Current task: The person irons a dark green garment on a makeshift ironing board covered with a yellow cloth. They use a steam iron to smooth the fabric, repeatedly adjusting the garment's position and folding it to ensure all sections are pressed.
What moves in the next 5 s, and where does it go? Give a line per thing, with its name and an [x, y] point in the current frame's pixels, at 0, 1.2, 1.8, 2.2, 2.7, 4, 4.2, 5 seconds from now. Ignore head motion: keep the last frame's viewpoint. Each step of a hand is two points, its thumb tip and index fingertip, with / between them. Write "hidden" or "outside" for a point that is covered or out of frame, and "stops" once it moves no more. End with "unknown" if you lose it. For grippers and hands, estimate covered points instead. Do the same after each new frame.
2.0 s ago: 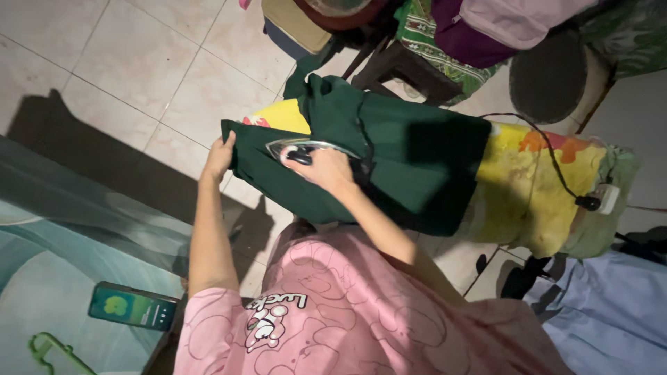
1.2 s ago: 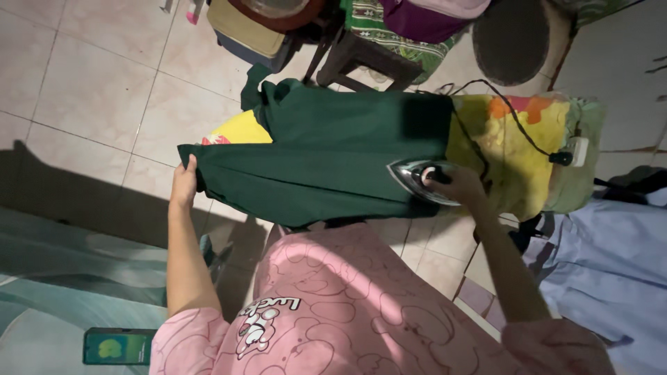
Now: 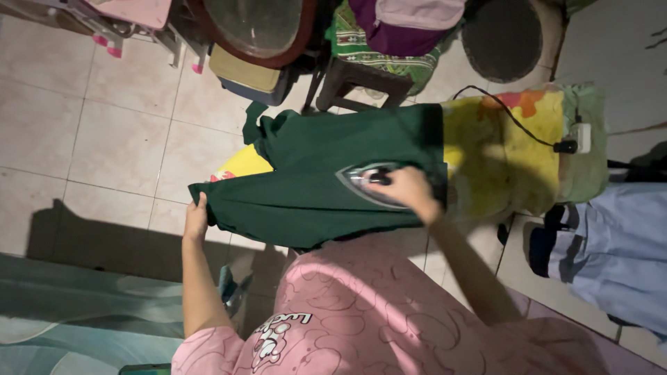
dark green garment: [328, 177] [342, 168] [333, 171] [348, 169] [348, 166] [334, 166] [327, 170] [325, 172]
black and silver clothes iron: [386, 185] [309, 189] [464, 180] [496, 168] [496, 159] stops
left hand: [203, 190]/[213, 195] [209, 188]/[218, 193] [205, 186]/[214, 191] [259, 217]/[265, 215] [258, 241]/[256, 239] [214, 213]/[208, 210] [202, 185]/[205, 189] [193, 188]/[191, 191]
right hand: [368, 190]/[387, 183] [278, 198]/[305, 194] [467, 167]/[473, 164] [482, 128]/[501, 121] [425, 116]/[433, 118] [455, 154]/[469, 142] [433, 126]/[450, 119] [448, 129]/[455, 122]

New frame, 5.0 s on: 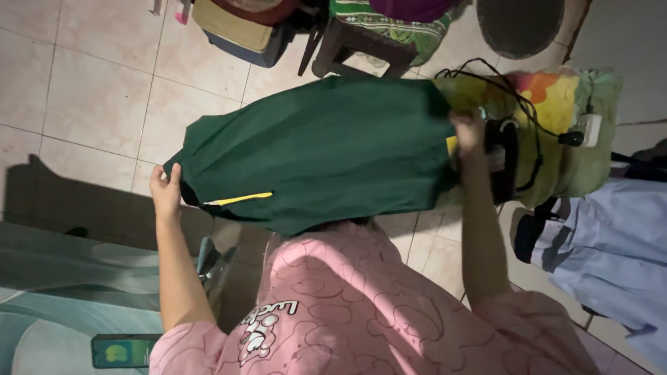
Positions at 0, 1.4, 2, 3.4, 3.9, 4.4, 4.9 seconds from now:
dark green garment: [318, 154] [317, 155] [323, 162] [310, 153] [311, 146] [305, 150] [303, 153]
black and silver clothes iron: [498, 158] [487, 146] [301, 143] [345, 166] [316, 167] [329, 167] [398, 151]
left hand: [176, 164]/[173, 168] [185, 171]/[183, 169] [189, 177]/[188, 178] [187, 178]/[185, 179] [197, 195]/[212, 195] [235, 183]/[223, 187] [265, 183]/[258, 182]
right hand: [452, 115]/[460, 107] [486, 117]/[489, 132] [279, 131]/[301, 140] [335, 144]/[353, 161] [302, 158]/[320, 165] [321, 153]/[337, 163] [405, 140]/[410, 140]

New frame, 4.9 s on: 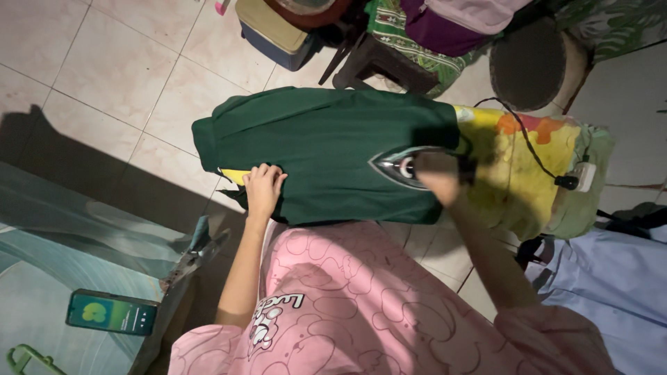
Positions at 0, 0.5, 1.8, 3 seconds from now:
black and silver clothes iron: [419, 168] [449, 177] [419, 168] [397, 158]
left hand: [286, 176]/[280, 173] [303, 170]/[294, 159] [322, 142]/[321, 131] [222, 147]/[216, 150]
right hand: [423, 160]/[427, 162] [448, 171]/[452, 173] [418, 148]/[421, 161] [396, 140]/[399, 149]

